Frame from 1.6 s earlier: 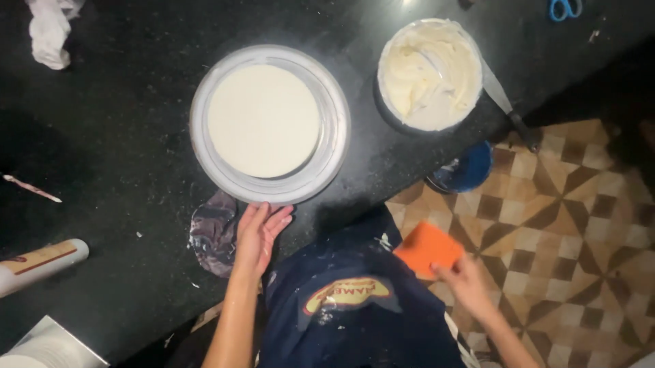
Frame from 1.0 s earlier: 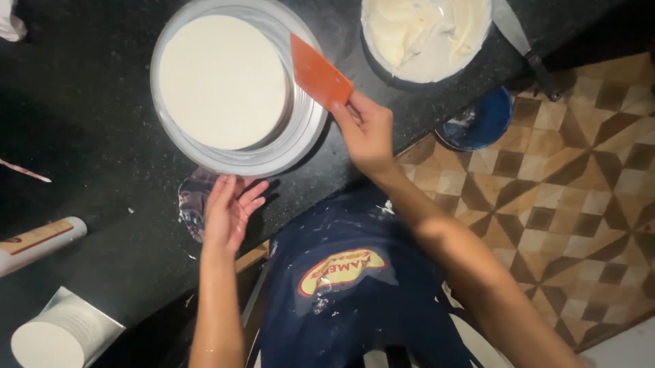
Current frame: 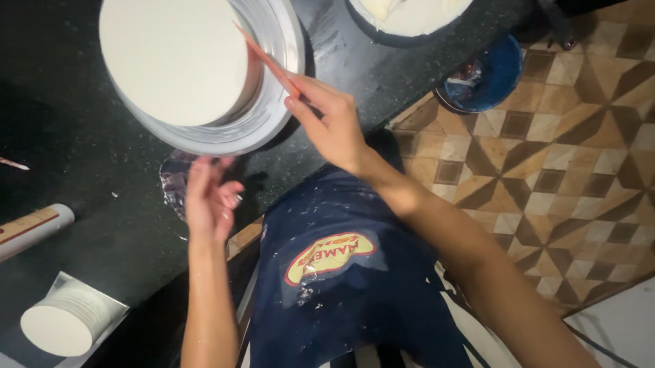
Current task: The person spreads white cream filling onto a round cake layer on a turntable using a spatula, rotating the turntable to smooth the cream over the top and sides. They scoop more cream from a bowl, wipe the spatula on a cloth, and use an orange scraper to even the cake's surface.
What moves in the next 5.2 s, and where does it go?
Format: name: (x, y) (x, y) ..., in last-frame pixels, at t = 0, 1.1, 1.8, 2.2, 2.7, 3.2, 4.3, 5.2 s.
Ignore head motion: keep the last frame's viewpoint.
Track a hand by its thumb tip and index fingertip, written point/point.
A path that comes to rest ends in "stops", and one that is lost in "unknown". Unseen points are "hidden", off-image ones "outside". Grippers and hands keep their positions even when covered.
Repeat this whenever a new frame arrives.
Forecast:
orange plastic scraper: (268, 61) (274, 69) (276, 72) (270, 73) (268, 73) (268, 75) (265, 73) (265, 79)
round silver cake turntable: (205, 57) (196, 45) (193, 41) (193, 41) (195, 40) (200, 41) (200, 40) (197, 47)
white frosted round cake: (176, 47) (159, 47) (155, 40) (155, 37) (157, 34) (160, 36) (159, 35) (158, 41)
left hand: (200, 166)/(210, 155) (233, 171)/(238, 159) (227, 165)/(227, 146) (252, 181)/(263, 165) (246, 172)/(256, 156) (240, 170)/(248, 147) (243, 169)/(256, 147) (213, 151)/(220, 137)
right hand: (290, 99)/(288, 73) (289, 117)/(288, 85) (291, 120)/(288, 88) (287, 122)/(284, 90) (283, 123)/(280, 90) (282, 124)/(280, 90) stops

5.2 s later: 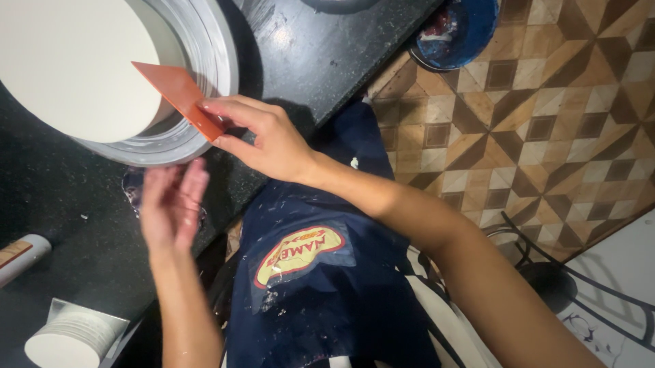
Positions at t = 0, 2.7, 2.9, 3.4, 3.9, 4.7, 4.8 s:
orange plastic scraper: (177, 94) outside outside outside stops
round silver cake turntable: (125, 57) outside (29, 38) outside stops
white frosted round cake: (80, 57) outside outside outside stops
dark purple patterned cloth: (134, 187) (134, 187) (134, 187) (134, 187) (151, 210) (52, 188) (50, 176)
left hand: (159, 170)/(168, 152) (202, 141)/(203, 137) (216, 136)/(215, 127) (214, 147)/(201, 139) (157, 167)/(126, 173) (62, 198)/(11, 194) (47, 186)/(13, 178)
right hand: (219, 140)/(204, 103) outside outside outside (329, 77)/(329, 56) (21, 211)/(9, 199) (109, 201)/(111, 190)

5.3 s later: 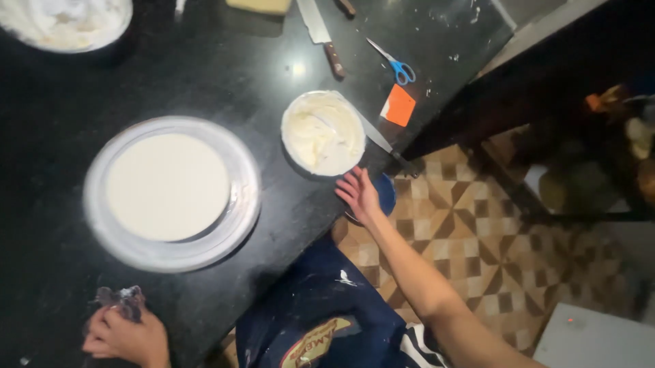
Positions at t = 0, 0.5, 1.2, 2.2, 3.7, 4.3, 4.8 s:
round silver cake turntable: (172, 194) (172, 194) (163, 219) (131, 229) (197, 191) stops
white frosted round cake: (168, 187) (168, 187) (145, 224) (120, 237) (186, 182) stops
dark purple patterned cloth: (121, 304) (177, 319) (271, 260) stops
small blue-grey scraper: hidden hidden (351, 184) (352, 189) (283, 172) (283, 160) (284, 162)
left hand: (137, 310)/(127, 319) (210, 296)/(176, 310) (213, 268)/(213, 254) (193, 271)/(199, 258) (277, 278)/(279, 270) (268, 277)/(265, 270) (265, 278)/(262, 271)
right hand: (364, 171)/(353, 168) (336, 192)/(340, 167) (345, 188)/(353, 175) (358, 189)/(359, 184) (293, 178)/(294, 168) (287, 169)/(293, 149) (284, 174)/(292, 151)

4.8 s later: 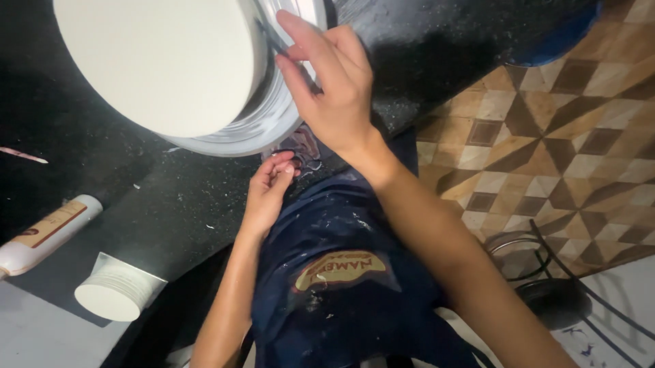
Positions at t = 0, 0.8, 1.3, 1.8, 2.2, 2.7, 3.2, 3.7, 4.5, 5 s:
round silver cake turntable: (205, 41) (205, 41) (205, 41) (198, 35) (203, 36) (205, 34) (199, 35) (197, 35) stops
white frosted round cake: (158, 46) (158, 46) (158, 46) (147, 33) (161, 35) (165, 33) (157, 34) stops
small blue-grey scraper: (273, 37) (274, 41) (274, 45) (280, 46) (282, 52) (287, 54) (285, 56) (283, 60) (286, 68) (290, 76)
left hand: (289, 169)/(291, 155) (290, 166)/(292, 155) (290, 167)/(292, 156) (191, 164)/(188, 140) (282, 212)/(291, 178) (276, 224)/(287, 186) (271, 217)/(281, 185) (248, 192)/(248, 158) (261, 208)/(267, 174) (246, 189)/(248, 162)
right hand: (283, 56)/(283, 16) (284, 68)/(290, 24) (281, 72)/(289, 28) (286, 74)/(295, 28) (287, 82)/(296, 37) (292, 84)/(302, 39) (291, 87)/(299, 45) (287, 90)/(297, 47) (288, 90)/(296, 50) (290, 97)/(299, 56)

